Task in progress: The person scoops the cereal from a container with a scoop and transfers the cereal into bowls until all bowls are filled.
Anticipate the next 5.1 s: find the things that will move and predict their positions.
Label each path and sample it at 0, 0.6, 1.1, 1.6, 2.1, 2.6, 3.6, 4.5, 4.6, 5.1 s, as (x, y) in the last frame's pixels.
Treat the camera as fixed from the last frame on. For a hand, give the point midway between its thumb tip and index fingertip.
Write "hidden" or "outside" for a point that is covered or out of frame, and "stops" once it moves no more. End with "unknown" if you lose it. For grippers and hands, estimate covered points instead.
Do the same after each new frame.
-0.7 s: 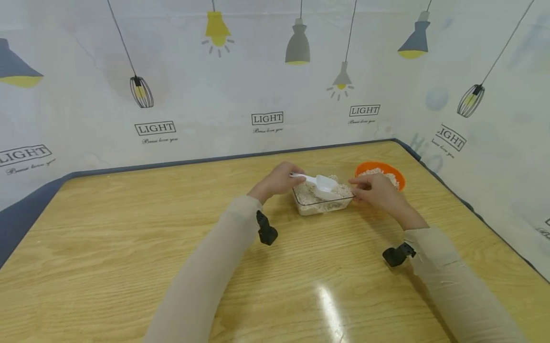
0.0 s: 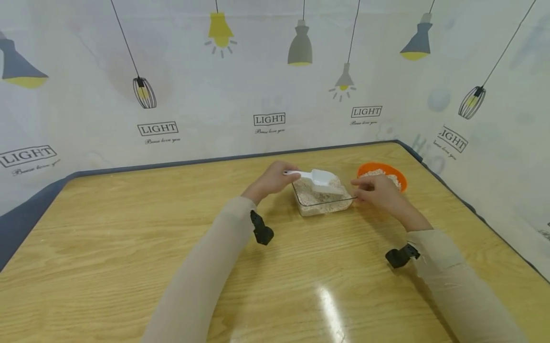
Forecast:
white plastic scoop: (319, 177) (324, 167) (338, 162) (348, 159) (352, 159) (356, 159) (358, 163) (366, 171) (367, 171) (359, 162)
left hand: (301, 173) (305, 164) (317, 159) (327, 157) (332, 158) (339, 159) (343, 158) (350, 163) (350, 163) (340, 158)
right hand: (350, 187) (374, 174) (395, 168) (398, 176) stops

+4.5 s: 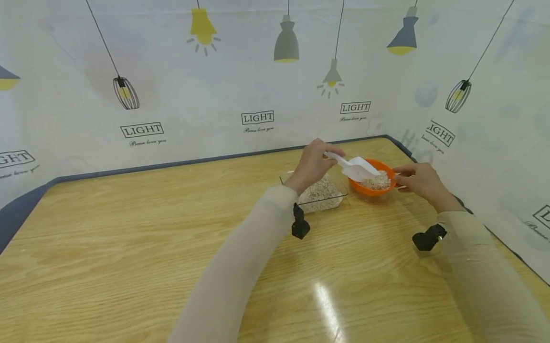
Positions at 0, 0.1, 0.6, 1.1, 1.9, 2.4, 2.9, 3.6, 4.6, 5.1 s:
white plastic scoop: (355, 168) (355, 168) (348, 159) (323, 160) (296, 168) (297, 176) (302, 178) (314, 184) (312, 182) (308, 176)
left hand: (339, 160) (339, 160) (328, 155) (302, 157) (278, 163) (284, 168) (291, 169) (299, 176) (294, 175) (289, 171)
right hand: (386, 174) (387, 174) (387, 174) (388, 173) (341, 181) stops

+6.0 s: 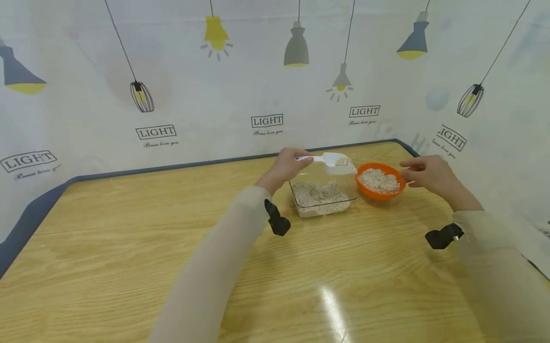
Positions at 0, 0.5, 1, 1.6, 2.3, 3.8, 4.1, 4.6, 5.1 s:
white plastic scoop: (333, 162) (350, 161) (363, 163) (370, 170) (369, 166) (363, 169) (357, 166) (344, 159) (325, 163)
left hand: (313, 159) (329, 158) (343, 159) (354, 164) (356, 162) (345, 162) (339, 160) (324, 157) (305, 159)
right hand: (393, 169) (398, 175) (396, 177) (396, 177) (396, 177) (396, 177) (396, 177) (397, 178) (373, 178)

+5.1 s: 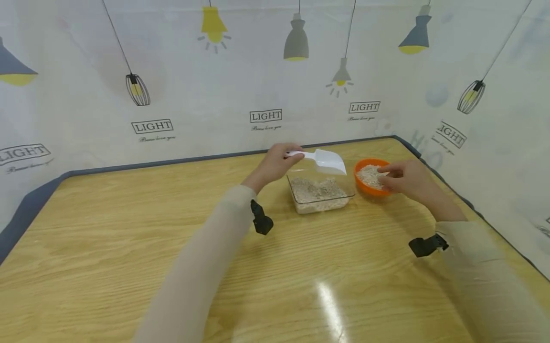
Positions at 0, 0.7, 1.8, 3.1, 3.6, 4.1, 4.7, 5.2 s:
white plastic scoop: (325, 160) (307, 176) (316, 186) (322, 186) (322, 183) (320, 179) (316, 171) (326, 163)
left hand: (304, 155) (291, 167) (299, 182) (308, 183) (306, 181) (303, 177) (299, 170) (308, 162)
right hand: (373, 175) (346, 185) (346, 185) (345, 185) (345, 185) (347, 185) (360, 176) (381, 170)

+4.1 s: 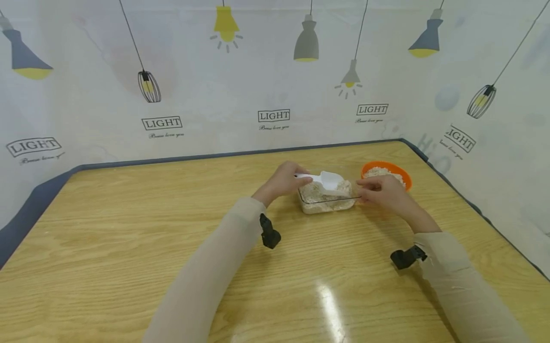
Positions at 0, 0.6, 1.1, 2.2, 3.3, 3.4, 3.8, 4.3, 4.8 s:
white plastic scoop: (327, 180) (324, 171) (334, 164) (365, 160) (383, 169) (385, 170) (382, 171) (378, 170) (367, 162)
left hand: (311, 177) (306, 170) (316, 162) (346, 158) (365, 165) (366, 165) (365, 164) (362, 163) (351, 156)
right hand: (354, 186) (368, 178) (389, 172) (402, 177) stops

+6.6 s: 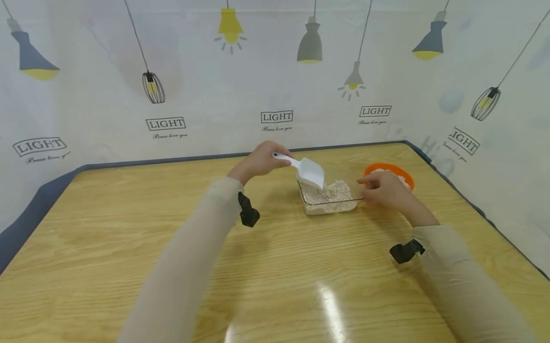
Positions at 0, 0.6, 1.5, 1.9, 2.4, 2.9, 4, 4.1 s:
white plastic scoop: (307, 171) (304, 170) (310, 185) (317, 188) (325, 185) (331, 182) (328, 178) (326, 177)
left hand: (292, 162) (295, 158) (301, 172) (305, 176) (309, 178) (315, 177) (311, 175) (310, 173)

